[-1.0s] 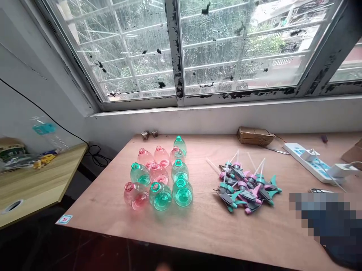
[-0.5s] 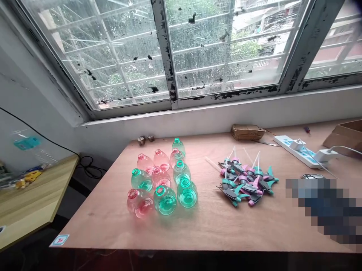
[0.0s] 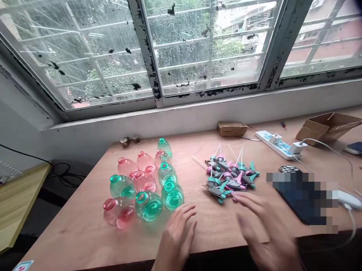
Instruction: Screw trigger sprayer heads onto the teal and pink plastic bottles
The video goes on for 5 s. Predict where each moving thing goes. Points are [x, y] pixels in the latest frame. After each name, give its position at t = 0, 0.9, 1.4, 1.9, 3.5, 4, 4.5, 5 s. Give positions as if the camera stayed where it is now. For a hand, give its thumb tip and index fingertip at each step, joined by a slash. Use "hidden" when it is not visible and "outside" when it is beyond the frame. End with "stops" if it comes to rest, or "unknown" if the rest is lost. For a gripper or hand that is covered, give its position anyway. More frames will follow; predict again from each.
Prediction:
teal translucent plastic bottle: [172, 195] [172, 195] [185, 195] [184, 198] [190, 198] [188, 193] [190, 196] [193, 200]
grey and teal trigger sprayer head: hidden hidden hidden hidden [269, 197] [267, 223] [240, 200] [249, 202]
left hand: [193, 225]/[198, 213] [189, 224]/[187, 208] [191, 197]/[176, 185] [194, 204]/[171, 190] [192, 211]/[179, 195] [199, 214]/[178, 199] [200, 218]/[179, 199] [200, 222]/[182, 202]
right hand: [235, 218]/[235, 194] [235, 214]/[240, 201] unknown

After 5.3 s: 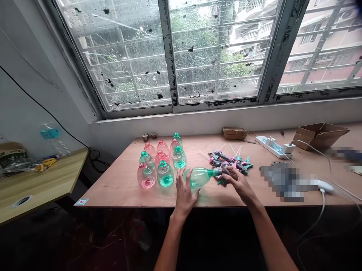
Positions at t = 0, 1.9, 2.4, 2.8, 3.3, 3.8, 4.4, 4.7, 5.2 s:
teal translucent plastic bottle: [198, 178] [194, 190] [194, 191] [194, 189] [191, 187] [203, 184] [197, 182] [198, 182] [200, 186]
grey and teal trigger sprayer head: [225, 173] [196, 173] [196, 172] [196, 171] [222, 189] [226, 187] [221, 186] [222, 185] [224, 188]
left hand: [200, 187]/[193, 169] [198, 178]/[196, 172] [197, 178]/[196, 173] [197, 177]/[196, 171] [217, 190]/[219, 181] [210, 189]/[197, 166] [199, 191]/[185, 168] [200, 193]/[189, 168] [201, 195]/[189, 170]

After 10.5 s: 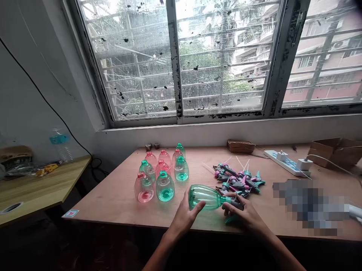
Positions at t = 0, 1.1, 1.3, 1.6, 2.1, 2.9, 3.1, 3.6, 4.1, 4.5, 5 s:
left hand: [203, 201]/[191, 183] [205, 209]/[195, 182] [206, 212]/[192, 178] [205, 208]/[196, 181] [206, 210]/[194, 180] [207, 211]/[194, 180] [206, 208]/[198, 182] [206, 211]/[194, 180] [206, 209]/[196, 183] [206, 207]/[198, 184] [206, 206]/[201, 187]

